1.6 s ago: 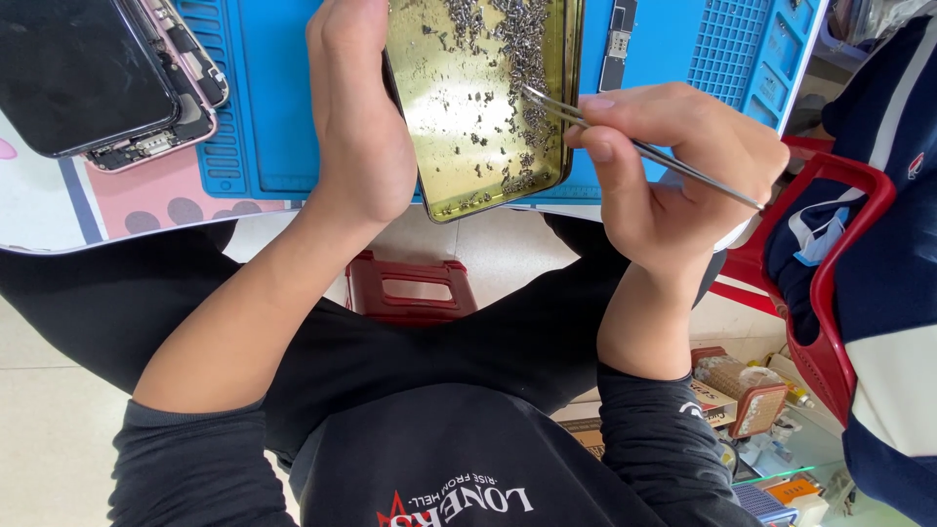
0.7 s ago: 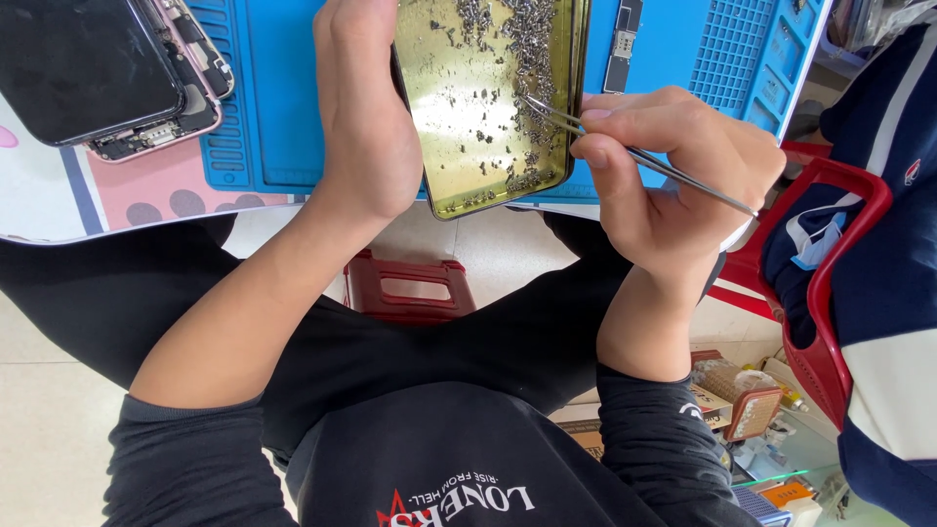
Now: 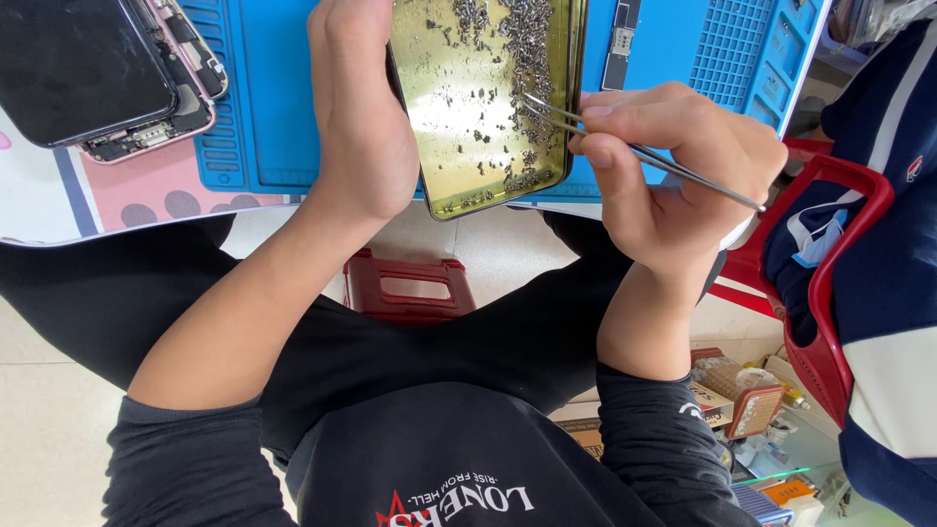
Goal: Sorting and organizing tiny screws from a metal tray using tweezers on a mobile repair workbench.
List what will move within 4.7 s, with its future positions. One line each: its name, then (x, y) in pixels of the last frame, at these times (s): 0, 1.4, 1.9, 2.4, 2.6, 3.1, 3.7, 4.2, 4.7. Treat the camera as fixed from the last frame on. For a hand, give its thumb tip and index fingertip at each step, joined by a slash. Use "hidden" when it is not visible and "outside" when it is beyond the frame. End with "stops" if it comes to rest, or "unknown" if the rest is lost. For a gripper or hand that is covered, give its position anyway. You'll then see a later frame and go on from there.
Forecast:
left hand: (405, 37)/outside (386, 14)/outside outside outside outside outside/(452, 2) (372, 5)/outside (381, 19)/outside outside
right hand: (598, 141)/(594, 131) (594, 112)/(590, 101) (598, 106)/(597, 99) (597, 111)/(597, 106) (610, 107)/(604, 98) (590, 120)/(593, 111) (601, 129)/(598, 120) (592, 137)/(594, 123) (601, 137)/(601, 127)

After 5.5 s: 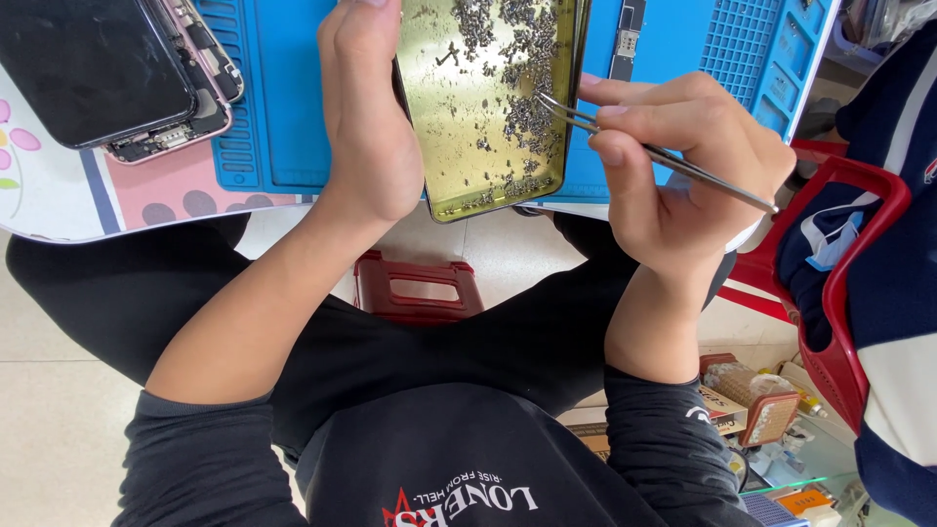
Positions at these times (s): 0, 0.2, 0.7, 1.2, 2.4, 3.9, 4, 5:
curved metal tweezers: (656, 155) (641, 161) (658, 157) (629, 168) (633, 167) (642, 165) (642, 163) (683, 114)
left hand: (388, 34)/outside (403, 44)/outside (395, 37)/outside (395, 44)/outside stops
right hand: (608, 137)/(609, 124) (597, 147)/(600, 137) (613, 138)/(615, 129) (583, 150)/(583, 138) (587, 150)/(586, 139) (591, 147)/(590, 140) (595, 145)/(591, 138) (656, 89)/(625, 101)

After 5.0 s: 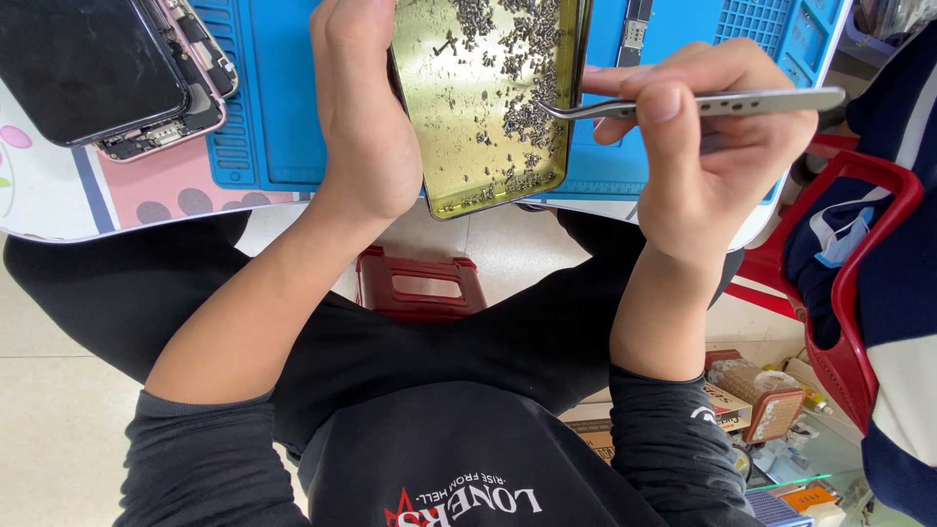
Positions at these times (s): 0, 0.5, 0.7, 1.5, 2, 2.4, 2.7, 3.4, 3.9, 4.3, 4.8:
curved metal tweezers: (693, 105) (688, 84) (674, 110) (662, 139) (650, 142) stops
right hand: (664, 78)/(632, 92) (675, 71)/(638, 90) (641, 86)/(622, 93) (616, 127)/(613, 114) (605, 119)/(602, 119) (603, 116)/(594, 121) (601, 121)/(595, 119) (591, 133)/(598, 115) stops

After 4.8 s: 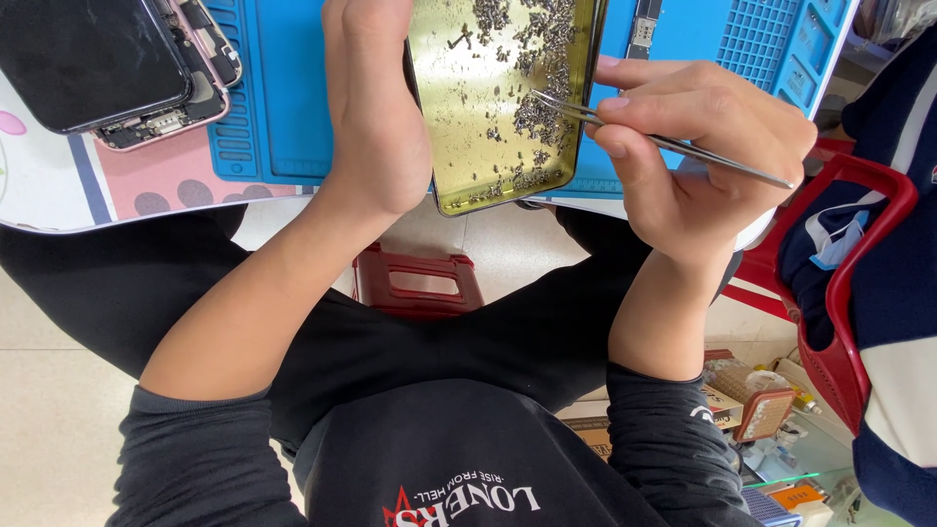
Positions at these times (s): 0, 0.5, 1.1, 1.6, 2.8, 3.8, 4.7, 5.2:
gold metal tin tray: (501, 97) (499, 95) (501, 97) (497, 84) (555, 127) (530, 85) (540, 115) (531, 147)
dark tin lid with round window: hidden hidden hidden hidden hidden (576, 64) (542, 103) (532, 140)
curved metal tweezers: (662, 142) (694, 82) (686, 90) (740, 42) (724, 98) stops
pile of tiny screws: (545, 64) (541, 63) (545, 64) (543, 60) (586, 110) hidden hidden hidden
left hand: (413, 31)/outside (400, 22)/outside (408, 27)/outside outside (470, 43)/outside (494, 44)/(560, 29) outside (461, 19)/(495, 17)
right hand: (605, 135)/(609, 116) (684, 66)/(653, 75) (681, 79)/(645, 85) (709, 5)/(692, 22) (650, 154)/(649, 207) (525, 171)/(571, 147) (604, 145)/(562, 160) (602, 185)/(594, 208)

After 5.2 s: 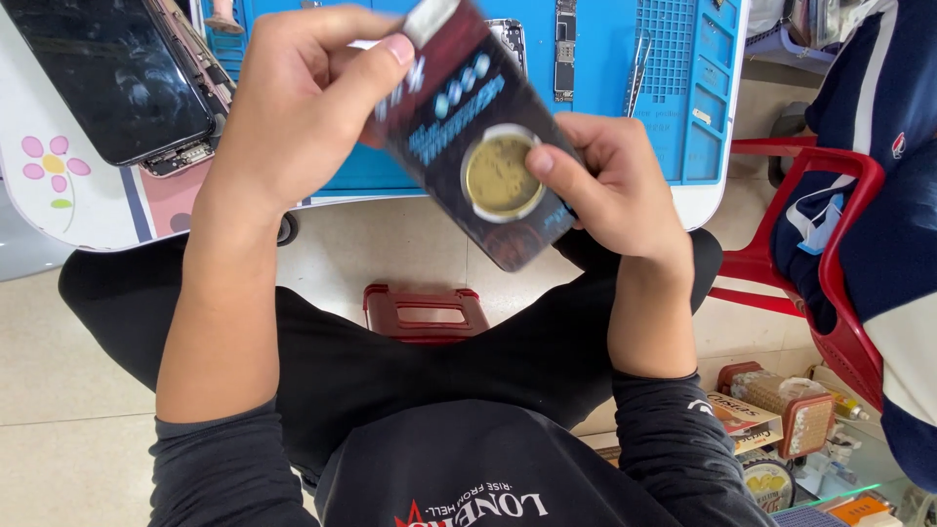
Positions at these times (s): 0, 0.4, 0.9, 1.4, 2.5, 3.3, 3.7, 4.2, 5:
gold metal tin tray: (474, 138) (437, 180) (501, 290) (512, 229) hidden hidden hidden hidden hidden
dark tin lid with round window: (474, 132) (437, 177) (501, 287) (513, 226) hidden hidden hidden hidden hidden
curved metal tweezers: (637, 78) (637, 78) (637, 78) (637, 78) (637, 78) (627, 98) (643, 78) (686, 94) (631, 56)
silver phone back housing: (498, 47) (498, 47) (498, 47) (498, 47) (455, 59) (446, 75) (456, 68) (466, 79) (455, 37)
left hand: (403, 46)/(433, 46) (383, 58)/(328, 131) (479, 222)/(475, 224) (483, 215)/(465, 189) (467, 139)/(471, 115) (464, 135)/(464, 102) (473, 120)/(478, 102) (457, 116)/(480, 88) (457, 80)/(474, 21)
right hand: (533, 157)/(540, 185) (525, 179)/(548, 214) (550, 285)/(521, 299) (557, 206)/(558, 232) (520, 209)/(527, 216) (619, 114)/(638, 114) (649, 113)/(655, 112) (648, 86)/(650, 89) (586, 45)/(582, 42)

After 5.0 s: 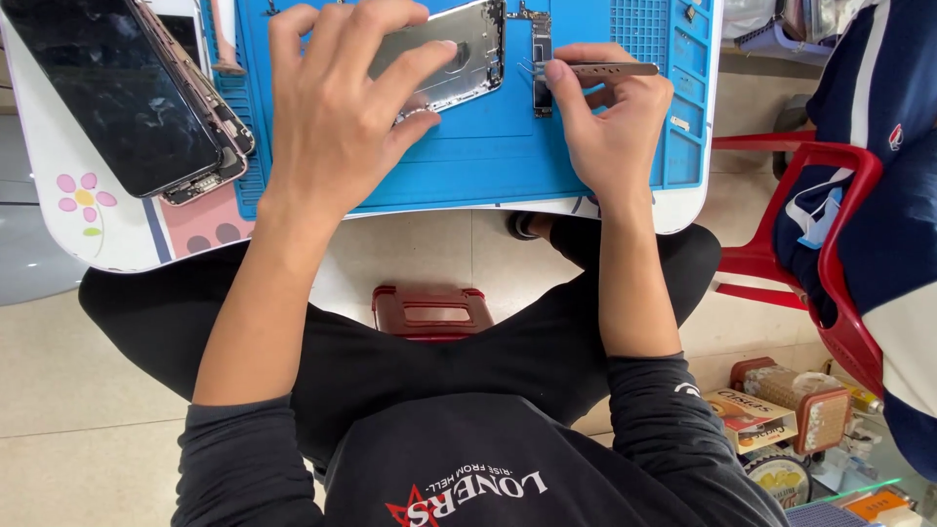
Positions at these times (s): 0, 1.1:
curved metal tweezers: (594, 70) (640, 99)
silver phone back housing: (425, 64) (440, 80)
left hand: (437, 99)/(443, 48) (456, 95)/(426, 94)
right hand: (554, 62)/(551, 58) (595, 85)/(589, 81)

